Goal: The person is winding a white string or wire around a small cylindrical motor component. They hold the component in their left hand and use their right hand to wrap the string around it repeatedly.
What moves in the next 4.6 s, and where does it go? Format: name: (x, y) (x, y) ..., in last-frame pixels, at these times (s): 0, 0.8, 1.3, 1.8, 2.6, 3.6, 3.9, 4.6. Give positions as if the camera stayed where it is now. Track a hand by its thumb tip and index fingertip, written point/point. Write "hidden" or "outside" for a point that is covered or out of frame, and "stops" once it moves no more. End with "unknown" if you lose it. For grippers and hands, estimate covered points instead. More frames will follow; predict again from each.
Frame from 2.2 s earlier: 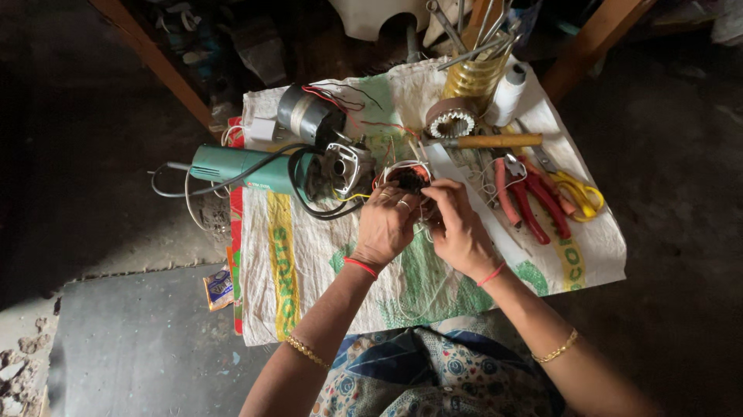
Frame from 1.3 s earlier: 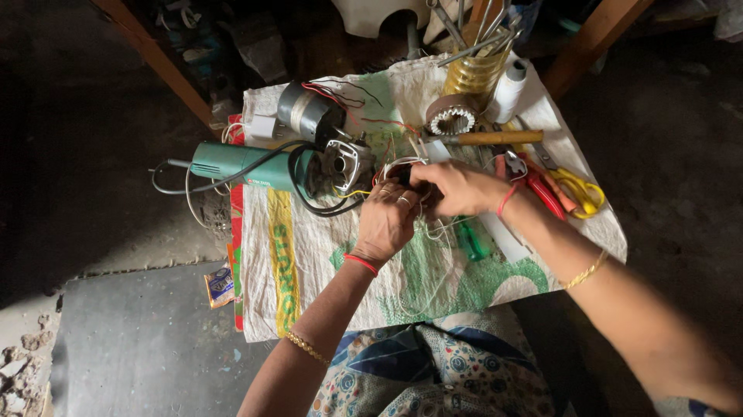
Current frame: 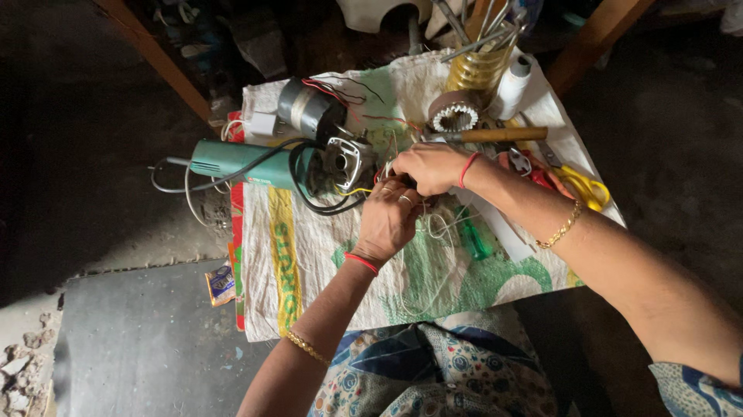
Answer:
copper-wound motor stator: (404, 182) (404, 176) (395, 169) (394, 167) (396, 170) (398, 176) stops
white string: (440, 226) (434, 222) (427, 213) (424, 208) (424, 213) stops
left hand: (420, 208)/(417, 200) (418, 206)/(417, 196) (403, 203)/(409, 183) (406, 200)/(406, 186) (407, 201)/(407, 186) (407, 201)/(410, 192) (417, 202)/(411, 193) (414, 202)/(408, 195)
right hand: (419, 189)/(406, 180) (426, 179)/(406, 177) (422, 181)/(415, 179) (415, 175)/(398, 173) (424, 175)/(412, 175) (416, 182)/(401, 178) (448, 191)/(443, 180) (443, 218)/(426, 209)

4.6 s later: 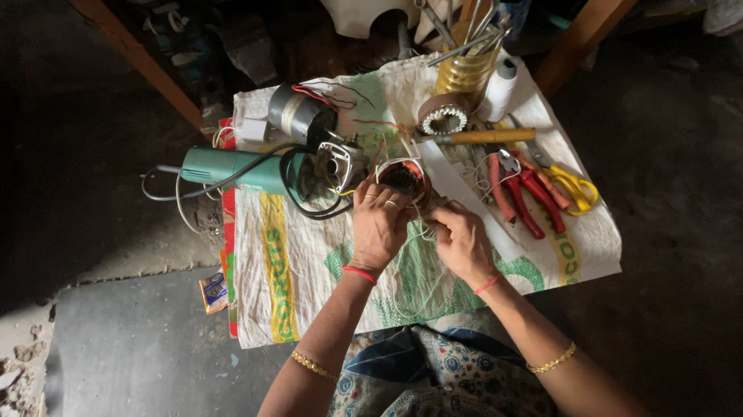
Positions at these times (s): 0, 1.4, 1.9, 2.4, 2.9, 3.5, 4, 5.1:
white string: (426, 225) (424, 225) (427, 229) (425, 229) (429, 217) (434, 207) (432, 207) (425, 202)
right hand: (443, 225)/(426, 215) (435, 205)/(431, 179) (433, 211)/(413, 191) (436, 207)/(422, 197) (461, 178)/(460, 131) (484, 185)/(493, 173) (484, 162)/(485, 162) (436, 203)/(440, 191)

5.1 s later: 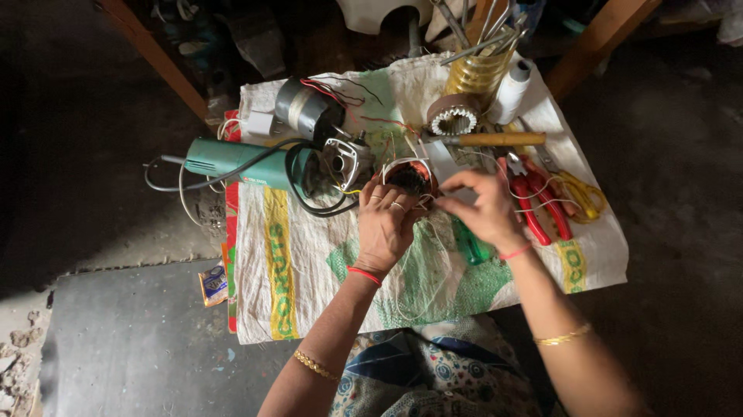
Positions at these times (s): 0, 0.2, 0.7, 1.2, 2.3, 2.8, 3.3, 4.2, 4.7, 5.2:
white string: (432, 203) (427, 205) (426, 208) (424, 211) (444, 247) (464, 222) (464, 223) (440, 215) (441, 202) (432, 196)
right hand: (443, 205)/(448, 192) (437, 198)/(436, 197) (422, 174)/(433, 176) (424, 162)/(418, 161) (448, 266)/(459, 265) (482, 234)/(482, 235) (476, 227)/(470, 220) (445, 226)/(442, 221) (449, 191)/(441, 185) (432, 181)/(429, 177)

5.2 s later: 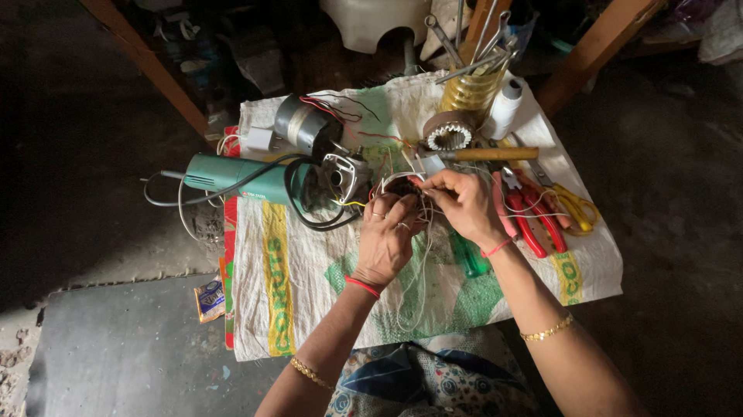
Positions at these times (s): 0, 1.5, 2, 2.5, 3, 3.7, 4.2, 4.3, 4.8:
white string: (427, 208) (431, 223) (433, 226) (435, 215) stops
right hand: (427, 194)/(424, 189) (444, 206)/(439, 196) (445, 211)/(444, 205) (446, 198)/(445, 194) (457, 203)/(445, 191) (442, 194)/(442, 190) (452, 201)/(438, 190) (450, 202)/(439, 191) (443, 185)/(450, 187)

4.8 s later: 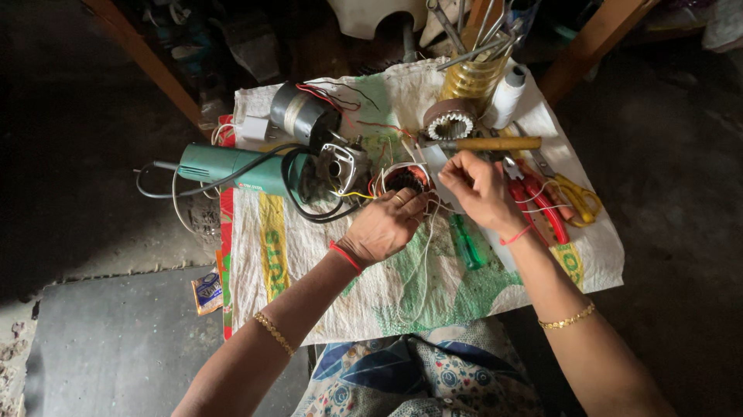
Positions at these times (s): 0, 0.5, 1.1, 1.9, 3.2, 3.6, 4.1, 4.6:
right hand: (444, 176)/(451, 177) (444, 192)/(436, 186) (444, 182)/(448, 183) (433, 194)/(433, 185) (448, 184)/(431, 180) (449, 182)/(434, 180) (446, 184)/(436, 178) (447, 177)/(429, 176)

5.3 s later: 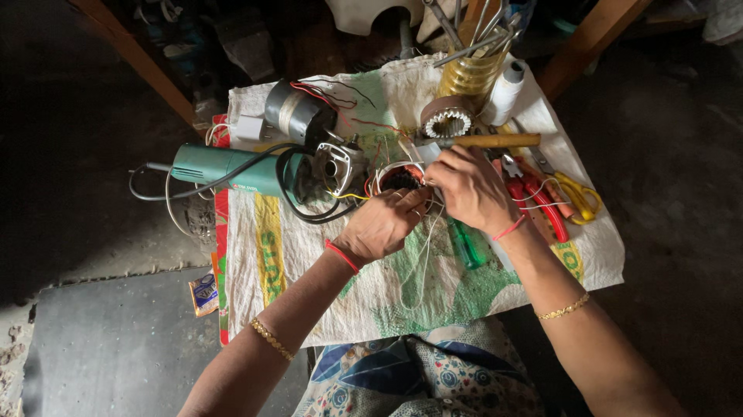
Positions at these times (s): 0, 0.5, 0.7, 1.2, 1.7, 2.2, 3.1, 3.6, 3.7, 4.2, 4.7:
left hand: (411, 221)/(423, 206) (416, 222)/(422, 207) (412, 223)/(424, 205) (411, 222)/(422, 204) (412, 221)/(424, 203) (411, 220)/(416, 202) (427, 202)/(424, 197) stops
right hand: (443, 179)/(431, 179) (444, 179)/(443, 175) (449, 186)/(438, 173) (446, 169)/(448, 169) (434, 178)/(434, 176) (441, 181)/(442, 182) (438, 188)/(443, 184) (443, 185)/(447, 182) (446, 188)/(449, 186) (442, 200)/(440, 195) (440, 200)/(446, 197)

